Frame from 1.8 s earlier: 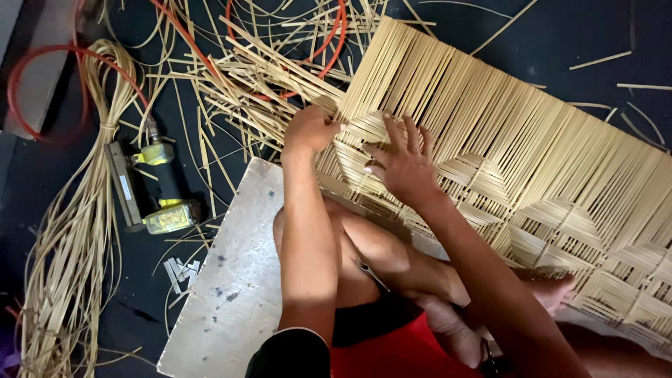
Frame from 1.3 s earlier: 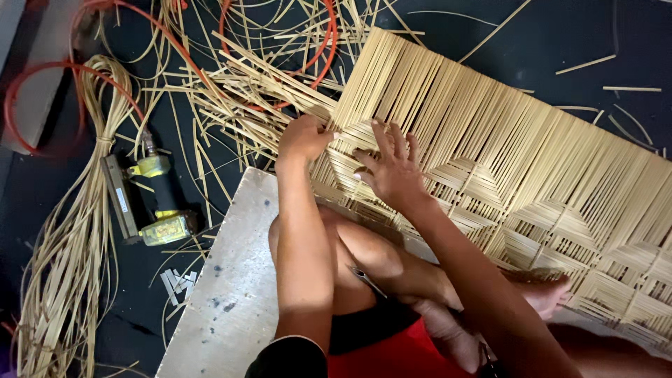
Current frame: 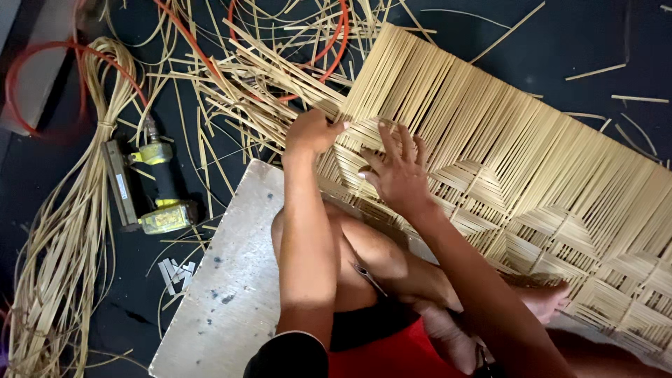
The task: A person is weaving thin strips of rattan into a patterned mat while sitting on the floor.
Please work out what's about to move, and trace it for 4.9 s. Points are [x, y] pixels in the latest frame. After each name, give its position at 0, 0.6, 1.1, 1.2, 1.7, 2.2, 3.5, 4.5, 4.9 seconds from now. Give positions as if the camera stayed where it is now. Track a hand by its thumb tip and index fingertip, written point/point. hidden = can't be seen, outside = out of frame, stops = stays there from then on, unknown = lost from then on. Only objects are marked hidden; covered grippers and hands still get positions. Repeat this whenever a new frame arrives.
right hand: [359, 173]/[366, 155] [373, 178]/[374, 156] [365, 179]/[370, 157] [364, 178]/[371, 157] [364, 180]/[367, 155] [372, 177]/[382, 158] [363, 200]/[384, 162] [360, 203]/[378, 159] [356, 202]/[381, 155]

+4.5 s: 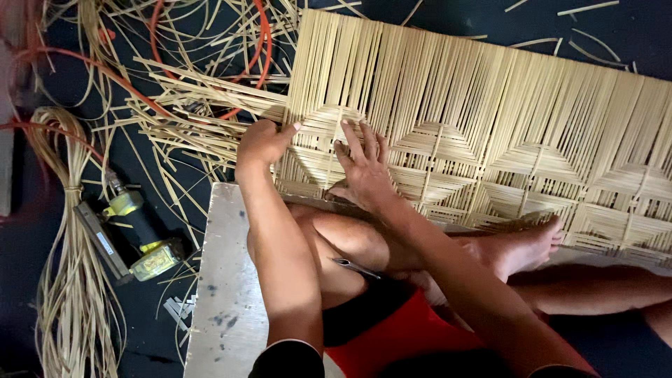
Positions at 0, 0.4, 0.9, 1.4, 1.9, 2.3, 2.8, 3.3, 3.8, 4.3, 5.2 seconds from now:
right hand: [333, 194]/[337, 146] [329, 195]/[337, 142] [333, 196]/[339, 150] [324, 193]/[340, 148] [333, 192]/[339, 149] [335, 195]/[338, 151] [336, 188]/[337, 151] [333, 197]/[341, 149] [330, 197]/[340, 153] [336, 192]/[345, 152] [345, 180]/[358, 156]

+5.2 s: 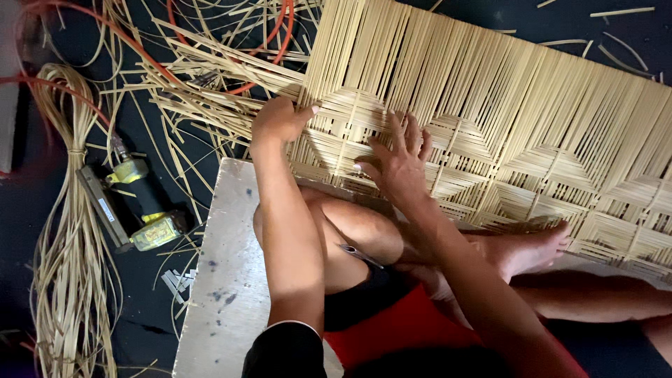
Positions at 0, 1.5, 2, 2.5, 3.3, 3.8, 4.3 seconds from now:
left hand: [323, 105]/[290, 105] [322, 107]/[294, 110] [318, 107]/[293, 106] [319, 104]/[301, 119] [319, 103]/[302, 115] [320, 106]/[301, 110] [316, 105]/[297, 111]
right hand: [357, 166]/[372, 143] [374, 162]/[379, 143] [396, 79]/[391, 83] [415, 76]/[414, 94] [390, 91]/[388, 93] [379, 93]/[377, 92] [386, 143]/[379, 138]

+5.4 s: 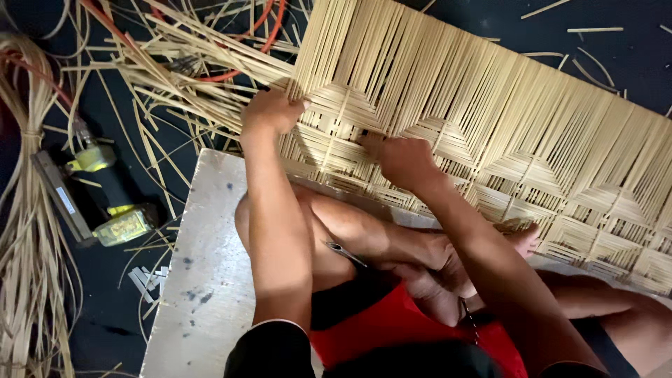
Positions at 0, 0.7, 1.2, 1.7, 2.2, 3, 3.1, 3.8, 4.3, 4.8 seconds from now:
left hand: [305, 102]/[282, 106] [311, 105]/[287, 106] [310, 104]/[291, 115] [384, 138]/[387, 138] [384, 141]/[375, 137] [365, 127]/[363, 127] [363, 124]/[361, 126] [365, 119]/[362, 121] [366, 124]/[363, 126] [367, 127]/[363, 127]
right hand: [387, 158]/[391, 164] [379, 156]/[368, 139] [398, 164]/[382, 143] [393, 177]/[392, 158] [389, 171]/[389, 154] [370, 168]/[367, 147] [370, 166]/[367, 145] [374, 165]/[375, 146] [379, 168]/[380, 146] [372, 168]/[381, 144]

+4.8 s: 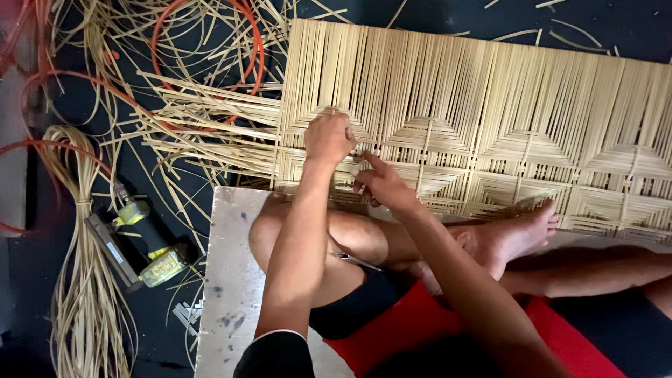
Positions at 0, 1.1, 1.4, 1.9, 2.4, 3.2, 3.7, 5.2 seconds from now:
left hand: [352, 140]/[348, 141] [367, 139]/[351, 141] [372, 135]/[372, 136] [373, 138]/[372, 140] [365, 131]/[364, 134] [368, 161]/[365, 148] [364, 163]/[362, 148] [369, 149]/[363, 141]
right hand: [359, 175]/[366, 153] [370, 172]/[371, 154] [383, 170]/[381, 158] [379, 173]/[374, 159] [384, 174]/[376, 159] [385, 160]/[383, 150] [381, 162]/[386, 148] [389, 167]/[391, 141]

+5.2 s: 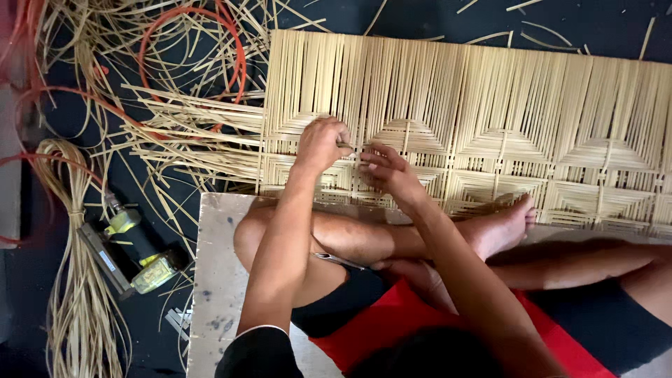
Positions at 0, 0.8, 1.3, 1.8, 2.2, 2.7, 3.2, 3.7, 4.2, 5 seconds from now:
left hand: [351, 151]/[346, 144] [351, 153]/[343, 144] [350, 153]/[343, 143] [352, 151]/[344, 142] [352, 152]/[344, 142] [352, 152]/[344, 142] [351, 153]/[343, 145] [356, 149]/[352, 142] [379, 167]/[389, 158] [370, 168]/[381, 162]
right hand: [369, 167]/[372, 143] [373, 166]/[377, 143] [377, 167]/[379, 145] [404, 173]/[396, 160] [382, 196]/[379, 188] [381, 201]/[378, 192] [392, 176]/[387, 158] [402, 177]/[386, 159] [402, 178]/[389, 162] [411, 174]/[398, 159]

